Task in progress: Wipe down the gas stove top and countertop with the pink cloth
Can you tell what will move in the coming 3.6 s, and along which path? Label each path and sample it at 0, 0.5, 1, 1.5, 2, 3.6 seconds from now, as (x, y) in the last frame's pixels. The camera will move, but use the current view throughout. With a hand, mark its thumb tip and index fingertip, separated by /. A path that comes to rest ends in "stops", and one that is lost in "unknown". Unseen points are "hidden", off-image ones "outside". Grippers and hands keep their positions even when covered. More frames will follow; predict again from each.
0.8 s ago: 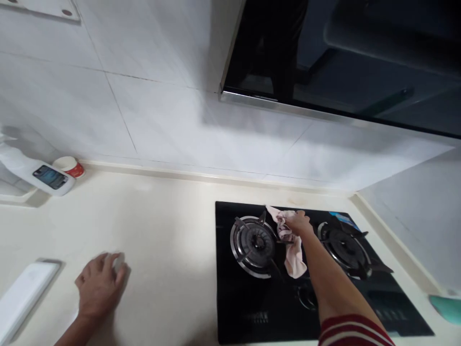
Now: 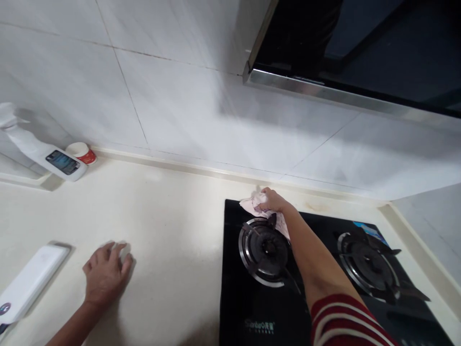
pink cloth: (261, 206) (238, 204) (225, 212) (219, 229) (214, 238) outside
right hand: (258, 208)/(260, 193) (237, 207)/(236, 192) (214, 217)/(216, 203) (208, 241)/(211, 223) (210, 251)/(216, 232) outside

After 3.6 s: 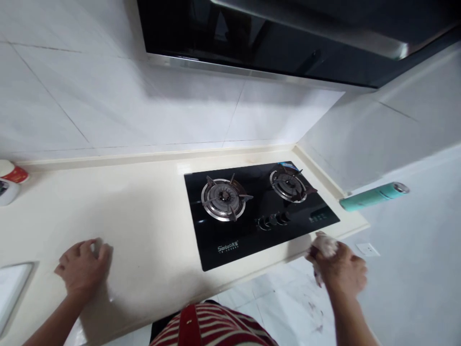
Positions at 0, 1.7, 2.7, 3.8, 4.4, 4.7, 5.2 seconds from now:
pink cloth: (323, 252) (297, 218) (263, 206) (238, 277) (282, 222) (280, 221) (266, 202)
left hand: (104, 244)/(95, 242) (178, 232)/(176, 223) stops
right hand: (312, 248)/(335, 245) (296, 214)/(295, 209) (260, 215)/(254, 209) (245, 280)/(241, 267) (282, 227)/(289, 217) (283, 220)/(285, 214) (263, 191)/(270, 188)

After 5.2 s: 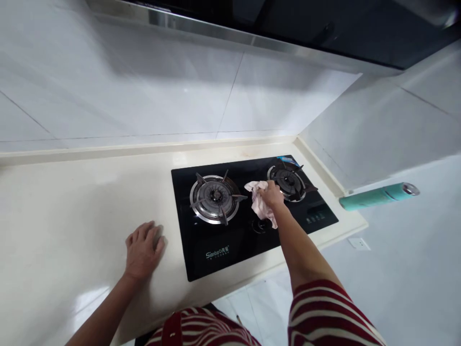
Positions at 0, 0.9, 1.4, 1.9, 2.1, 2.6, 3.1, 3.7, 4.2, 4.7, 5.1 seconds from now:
pink cloth: (261, 201) (250, 220) (314, 285) (293, 248) (285, 235) (269, 207) (246, 244) (324, 236) (289, 209) (282, 225) (275, 241)
right hand: (258, 189)/(266, 186) (236, 222)/(242, 215) (315, 254)/(322, 255) unknown

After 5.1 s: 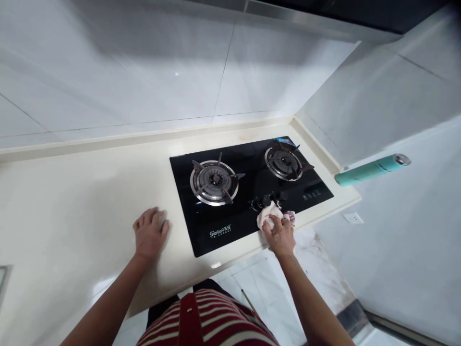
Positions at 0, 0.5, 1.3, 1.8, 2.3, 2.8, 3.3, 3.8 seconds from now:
pink cloth: (272, 218) (207, 246) (256, 289) (195, 294) (129, 270) (167, 263) (155, 193) (167, 229)
left hand: (165, 222)/(163, 213) (161, 236)/(161, 227) (96, 303)/(105, 293) (132, 322)/(148, 271) (83, 273)/(75, 256) (188, 283)/(186, 256) (167, 198)/(155, 178) (186, 241)/(181, 222)
right hand: (266, 223)/(270, 216) (190, 269)/(201, 246) (286, 303)/(277, 295) (245, 298)/(230, 256) (197, 266)/(201, 252) (208, 244)/(216, 229) stops

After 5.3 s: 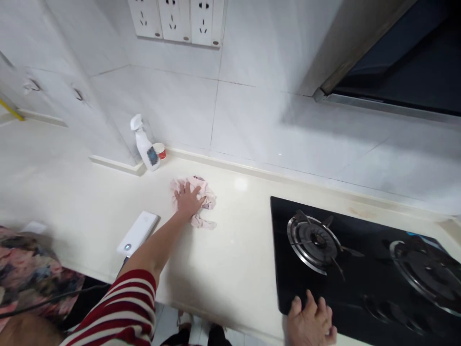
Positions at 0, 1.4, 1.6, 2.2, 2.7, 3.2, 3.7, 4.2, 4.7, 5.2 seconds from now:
pink cloth: (194, 199) (233, 261) (197, 225) (162, 275) (201, 291) (253, 312) (190, 288) (254, 311) (343, 321) (248, 283)
left hand: (205, 196)/(199, 187) (243, 274)/(246, 255) (205, 230)/(206, 216) (168, 289)/(172, 267) (213, 332)/(220, 296) outside/(269, 324) (188, 275)/(192, 264) (193, 265)/(196, 259) stops

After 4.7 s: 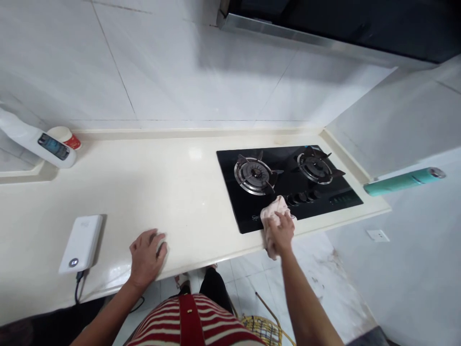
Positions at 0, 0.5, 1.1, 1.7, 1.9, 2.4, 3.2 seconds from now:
pink cloth: (277, 221) (213, 232) (296, 225) (193, 254) (218, 245) (274, 222) (221, 179)
right hand: (273, 220)/(277, 215) (195, 242)/(196, 233) (290, 229)/(295, 229) (185, 272)/(188, 261) (220, 249)/(220, 244) (266, 208)/(271, 205) (213, 166)/(214, 165)

